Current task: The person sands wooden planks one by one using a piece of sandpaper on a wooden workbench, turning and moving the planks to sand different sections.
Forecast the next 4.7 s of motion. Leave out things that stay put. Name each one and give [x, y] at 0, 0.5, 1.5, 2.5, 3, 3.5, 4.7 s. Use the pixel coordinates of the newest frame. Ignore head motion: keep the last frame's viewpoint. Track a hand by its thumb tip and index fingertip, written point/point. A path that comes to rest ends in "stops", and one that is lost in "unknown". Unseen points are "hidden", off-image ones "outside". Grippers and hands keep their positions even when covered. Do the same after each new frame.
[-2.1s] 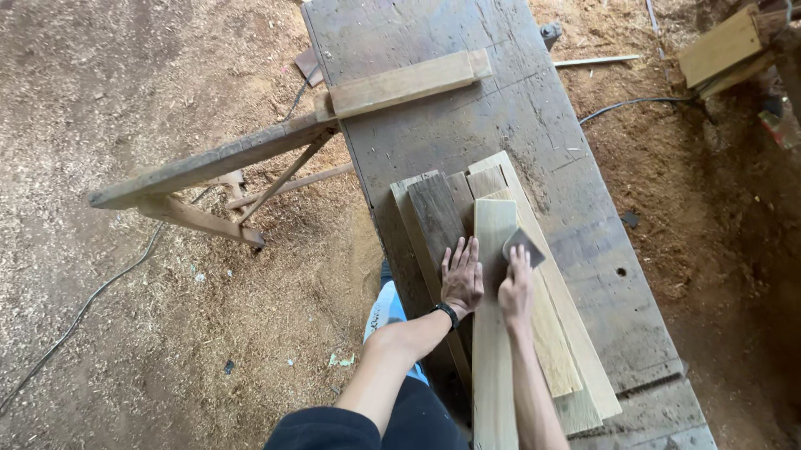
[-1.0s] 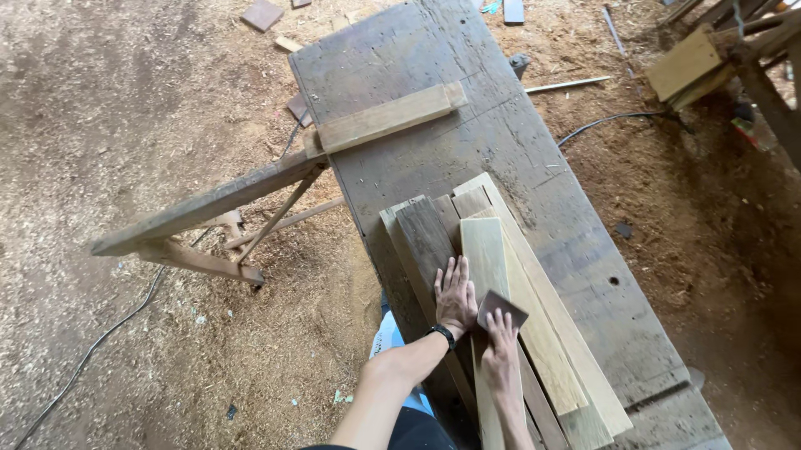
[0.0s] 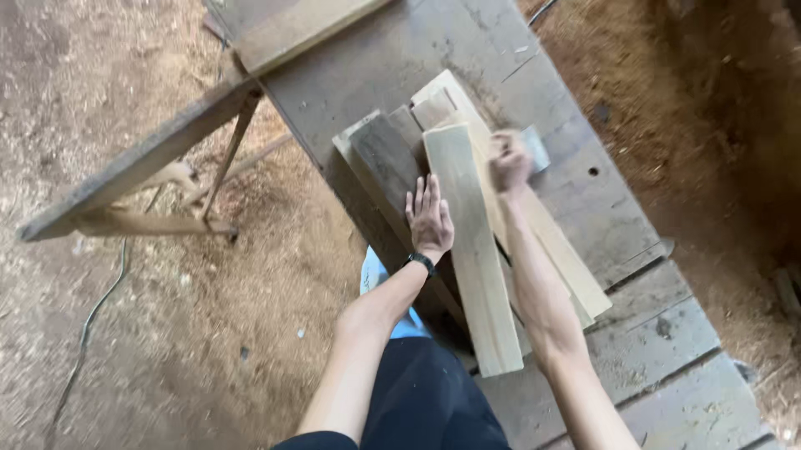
dark brown sandpaper piece: [531, 150] [529, 160] [444, 132] [456, 131] [479, 214] [457, 122] [467, 125]
right hand: [499, 138]/[498, 134] [515, 171]/[553, 149] [459, 158]/[435, 143] [462, 163]/[440, 139] [476, 241]/[463, 217] [463, 156]/[442, 130] [468, 157]/[452, 131]

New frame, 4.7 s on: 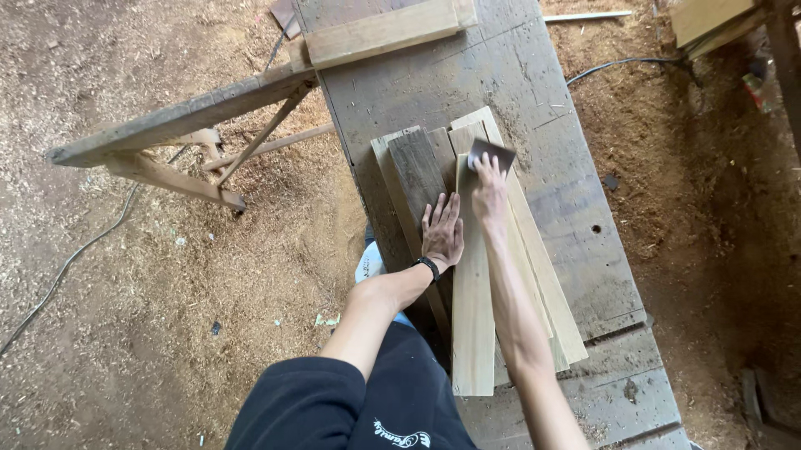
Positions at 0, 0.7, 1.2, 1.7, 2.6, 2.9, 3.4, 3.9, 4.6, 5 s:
dark brown sandpaper piece: [491, 157] [491, 246] [489, 155] [475, 297] [487, 214] [479, 300] [493, 169] [489, 196] [491, 212] [491, 145]
right hand: [485, 186]/[476, 160] [483, 273]/[476, 244] [482, 189]/[473, 160] [465, 319]/[462, 294] [477, 244]/[473, 216] [468, 324]/[466, 297] [489, 197]/[478, 174] [485, 227]/[475, 199] [484, 240]/[477, 214] [488, 176]/[475, 153]

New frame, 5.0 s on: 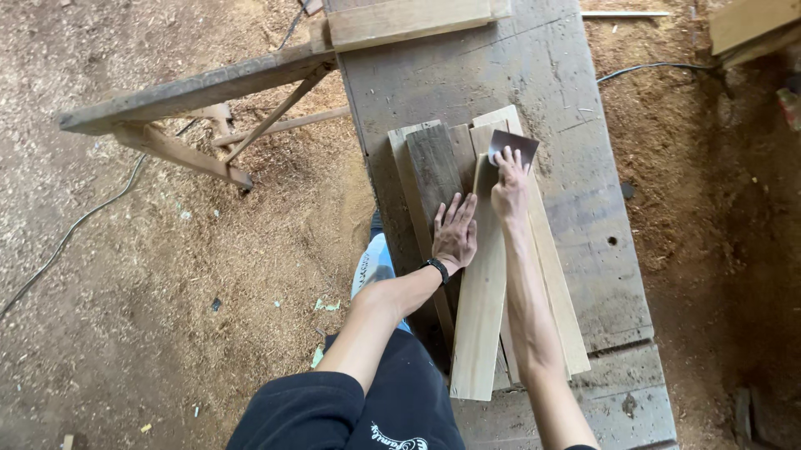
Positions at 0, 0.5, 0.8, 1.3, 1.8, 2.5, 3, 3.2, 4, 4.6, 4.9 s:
dark brown sandpaper piece: [513, 150] [491, 298] [500, 264] [533, 167] [501, 276] [507, 224] [474, 237] [482, 175] [464, 221] [455, 255] [464, 183]
pale wooden plank: [484, 276] [485, 283] [484, 280] [488, 273] [488, 276] [477, 282] [478, 259] [477, 265] [469, 282] [465, 284] [462, 286]
left hand: [473, 222]/[474, 195] [473, 227]/[475, 200] [474, 230]/[476, 204] [480, 227]/[482, 201] [478, 231]/[478, 204] [472, 235]/[474, 210] [406, 238]/[420, 223] [381, 257]/[393, 242] [463, 240]/[478, 222] [448, 273]/[467, 261] [468, 203]/[480, 186]
right hand: [507, 182]/[496, 156] [480, 323]/[476, 296] [487, 293]/[485, 261] [520, 197]/[518, 168] [485, 306]/[485, 274] [490, 254]/[490, 226] [461, 255]/[458, 237] [474, 202]/[465, 180] [460, 266]/[492, 260] [465, 280]/[483, 263] [464, 281]/[481, 266]

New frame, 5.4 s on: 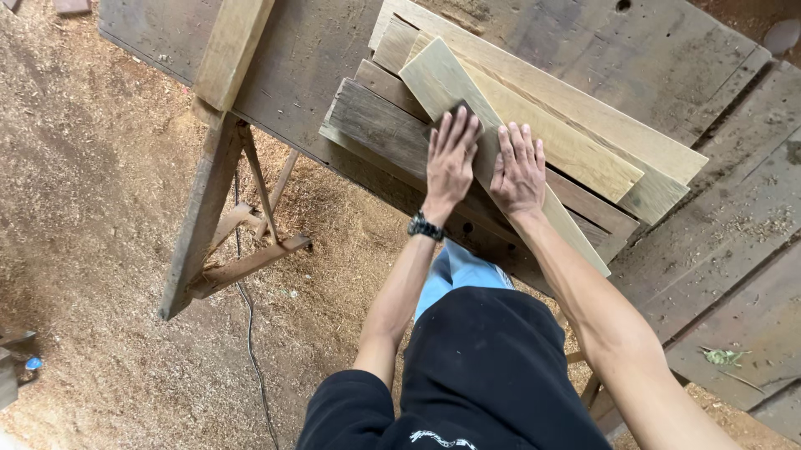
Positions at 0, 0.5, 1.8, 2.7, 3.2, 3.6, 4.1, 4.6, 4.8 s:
dark brown sandpaper piece: [453, 124] [466, 125] [452, 120] [437, 100] [446, 129] [407, 67] [404, 73] [449, 133] [398, 67]
pale wooden plank: [504, 162] [503, 161] [495, 157] [495, 163] [495, 161] [490, 155] [489, 156] stops
left hand: [470, 139]/[471, 111] [483, 134]/[478, 106] [470, 134]/[472, 107] [452, 117]/[459, 90] [464, 147]/[466, 120] [432, 84]/[429, 56] [423, 86]/[424, 57] [460, 149]/[465, 124] [423, 84]/[421, 57]
right hand: [500, 155]/[502, 126] [495, 141]/[499, 110] [491, 143]/[494, 115] [491, 152]/[494, 123] [494, 153]/[496, 124] [492, 156]/[494, 127] [490, 157]/[492, 128] [488, 161]/[490, 133] [488, 163]/[490, 135]

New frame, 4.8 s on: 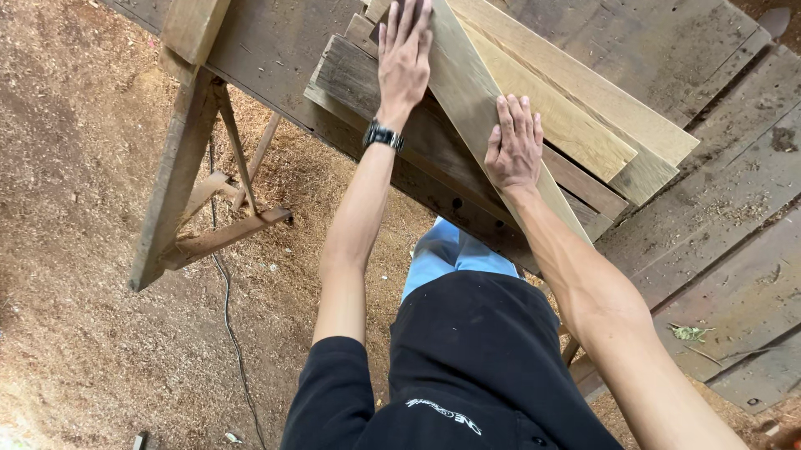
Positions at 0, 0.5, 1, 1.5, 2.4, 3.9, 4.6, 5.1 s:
dark brown sandpaper piece: [400, 18] [446, 77] [450, 116] [413, 29] [455, 72] [448, 84] [446, 87] [449, 105]
left hand: [428, 38]/[427, 6] [458, 91]/[469, 66] [467, 127]/[472, 101] [440, 42]/[435, 11] [468, 90]/[475, 62] [464, 99]/[467, 72] [460, 104]/[464, 77] [470, 117]/[468, 89]

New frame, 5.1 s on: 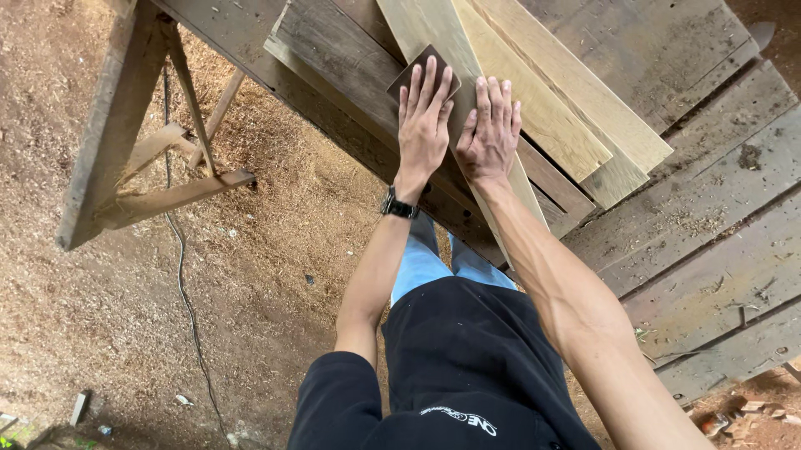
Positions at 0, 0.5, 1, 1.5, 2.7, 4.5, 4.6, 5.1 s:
dark brown sandpaper piece: [424, 79] [399, 5] outside [435, 78] [447, 63] hidden [434, 42] outside
left hand: [445, 95]/[445, 64] [426, 15]/outside outside [458, 93]/[457, 61] [471, 76]/[476, 42] unknown

